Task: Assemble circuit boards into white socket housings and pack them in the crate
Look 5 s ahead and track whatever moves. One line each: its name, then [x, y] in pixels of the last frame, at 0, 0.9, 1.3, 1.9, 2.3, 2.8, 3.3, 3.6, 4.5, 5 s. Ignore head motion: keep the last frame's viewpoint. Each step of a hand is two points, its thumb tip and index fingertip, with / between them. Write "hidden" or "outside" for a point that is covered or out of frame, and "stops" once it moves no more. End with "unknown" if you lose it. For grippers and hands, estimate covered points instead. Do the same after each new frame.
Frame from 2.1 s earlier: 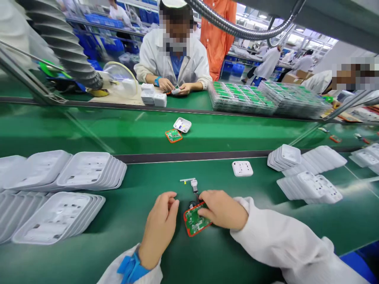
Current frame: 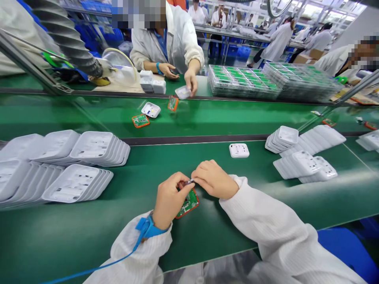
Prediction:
green circuit board with orange rim: [188, 203] [182, 208] [182, 208] [182, 208] [182, 208] [182, 208] [182, 208] [182, 208] [182, 207] [193, 201]
green circuit board with orange rim: [141, 121] [141, 121] [141, 121] [173, 157] [170, 157] [173, 158] [176, 162] [164, 153] [173, 107] [173, 107]
white socket housing: [150, 110] [150, 110] [139, 115] [170, 134] [174, 140] [169, 143] [163, 149] [179, 133] [188, 111] [188, 111]
white socket housing: [92, 145] [92, 145] [92, 145] [92, 145] [92, 145] [92, 145] [92, 145] [92, 145] [92, 145] [107, 147]
left hand: [192, 183]/[189, 187] [165, 171]/[166, 169] [160, 174]/[166, 171] [151, 155]/[155, 155] [158, 162]/[158, 165] [163, 163]/[161, 164] [163, 162]/[162, 164] [158, 158]/[156, 159] [117, 157]/[118, 157] [93, 146]/[94, 145]
right hand: [194, 179]/[194, 181] [150, 120]/[152, 119] [127, 105]/[133, 109] [162, 123]/[167, 126] [171, 136]/[176, 136] [173, 145]/[174, 145] [173, 150]/[167, 146] [186, 134]/[185, 136] [179, 179]/[189, 173] [190, 181]/[185, 179]

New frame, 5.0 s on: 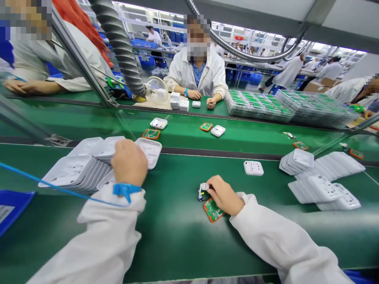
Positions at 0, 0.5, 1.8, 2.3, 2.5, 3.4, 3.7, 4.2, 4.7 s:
green circuit board with orange rim: [213, 209] [222, 210] [226, 182] [228, 187] [228, 186] [227, 210] [218, 160] [203, 137] [203, 137]
white socket housing: [149, 152] [207, 197] [207, 194] [207, 196] [207, 197] [206, 194] [208, 148] [204, 127] [204, 127]
white socket housing: [253, 167] [253, 167] [253, 167] [253, 167] [253, 167] [253, 167] [253, 167] [250, 166] [215, 196]
left hand: [142, 150]/[141, 149] [202, 196]/[202, 181] [203, 186]/[203, 183] [202, 188]/[202, 185] [202, 189]/[201, 185] [202, 182]/[205, 178] [196, 178]/[193, 170] [203, 185]/[203, 176] [206, 197]/[209, 189]
right hand: [210, 190]/[206, 188] [213, 189]/[209, 189] [208, 191]/[208, 195] [206, 194]/[206, 198] [207, 198]/[207, 199] [208, 196]/[208, 186] [208, 151]/[210, 148] [253, 172]/[247, 157] [217, 204]/[212, 184]

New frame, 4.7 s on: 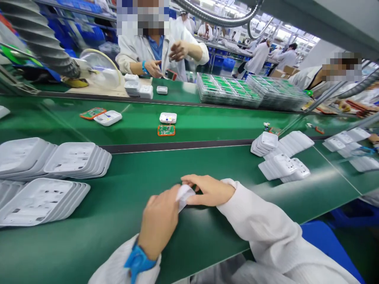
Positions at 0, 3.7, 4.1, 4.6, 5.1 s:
white socket housing: [185, 195] [142, 189] stops
green circuit board with orange rim: [275, 132] [237, 132] [224, 134] [195, 195] [185, 226]
left hand: [175, 197]/[180, 187] [136, 190]/[134, 174] [148, 184]/[145, 173] [191, 191]/[187, 185] [178, 197]/[175, 195]
right hand: [188, 203]/[181, 181] [234, 130]/[238, 131] [223, 130]/[226, 132] [198, 177]/[200, 180] [201, 193]/[202, 190]

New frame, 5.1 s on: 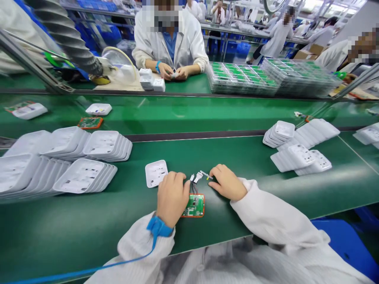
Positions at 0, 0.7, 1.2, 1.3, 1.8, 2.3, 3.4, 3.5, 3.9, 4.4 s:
white socket housing: [156, 173] [156, 173] [156, 173] [156, 173] [156, 172] [165, 176] [192, 185] [190, 180] stops
green circuit board with orange rim: [194, 206] [192, 206] [193, 200] [194, 200] [185, 196] [196, 210] [205, 196] [206, 188] [208, 165] [207, 169]
left hand: [188, 181]/[185, 179] [192, 179]/[192, 179] [193, 181]/[193, 182] [192, 182]/[193, 183] [146, 170]/[145, 172] [150, 173]/[156, 169] [189, 175]/[189, 172] [186, 171]/[185, 168] [187, 171]/[187, 168] [186, 171]/[188, 168]
right hand: [209, 179]/[211, 177] [203, 173]/[201, 175] [198, 177]/[197, 180] [197, 178]/[197, 181] [196, 165]/[202, 164] [185, 185]/[183, 187] [197, 172]/[196, 172] [197, 170]/[196, 168] [193, 176]/[193, 179] [193, 174]/[194, 179]

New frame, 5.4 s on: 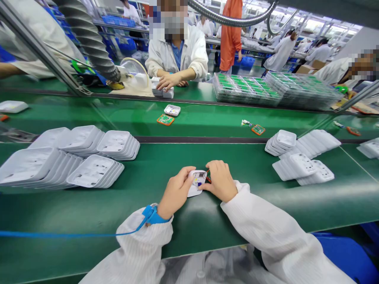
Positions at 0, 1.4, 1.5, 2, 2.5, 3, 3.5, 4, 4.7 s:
white socket housing: [196, 182] [189, 159] [189, 141] [182, 109] stops
green circuit board with orange rim: [208, 179] [210, 174] [207, 155] [175, 117] stops
green circuit board with orange rim: [258, 129] [258, 129] [258, 129] [232, 129] [204, 175] [197, 191] [202, 191] stops
left hand: [193, 176]/[196, 170] [186, 163]/[186, 156] [183, 161]/[178, 151] [187, 167]/[187, 159] [199, 174]/[196, 168] [181, 193]/[182, 188] [201, 172]/[201, 171] [201, 175]/[202, 176] [197, 176]/[199, 179]
right hand: [197, 185]/[204, 170] [195, 173]/[196, 164] [193, 153]/[194, 148] [229, 133]/[234, 126] [207, 170]/[210, 169] [187, 164]/[187, 164] [193, 157]/[194, 157] [206, 171]/[204, 174] [201, 175]/[202, 179]

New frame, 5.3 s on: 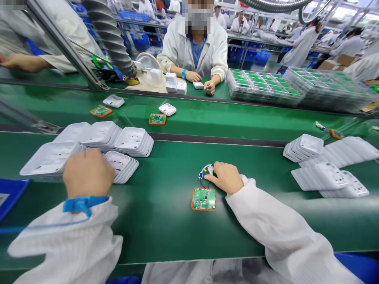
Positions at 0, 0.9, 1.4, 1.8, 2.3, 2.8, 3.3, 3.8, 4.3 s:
green circuit board with orange rim: [204, 199] [223, 203] [227, 193] [231, 185] [234, 177] [225, 171] [230, 185] [234, 198] [228, 194]
white socket housing: hidden [205, 187] [206, 182] [209, 181] [208, 183] [207, 181] [207, 186] [205, 179] [202, 175]
left hand: [108, 158]/[108, 160] [202, 182]/[203, 171] [202, 172]/[201, 169] [204, 174]/[205, 169] [203, 177]/[203, 172] [201, 174]/[200, 167] [206, 179]/[210, 172] [206, 173]/[210, 167] [203, 171]/[204, 160]
right hand: [205, 176]/[215, 174] [210, 179]/[207, 180] [206, 183]/[208, 184] [210, 178]/[211, 181] [206, 181]/[207, 186] [212, 183]/[214, 182] [210, 189]/[209, 175] [206, 181]/[208, 173] [204, 175]/[205, 170]

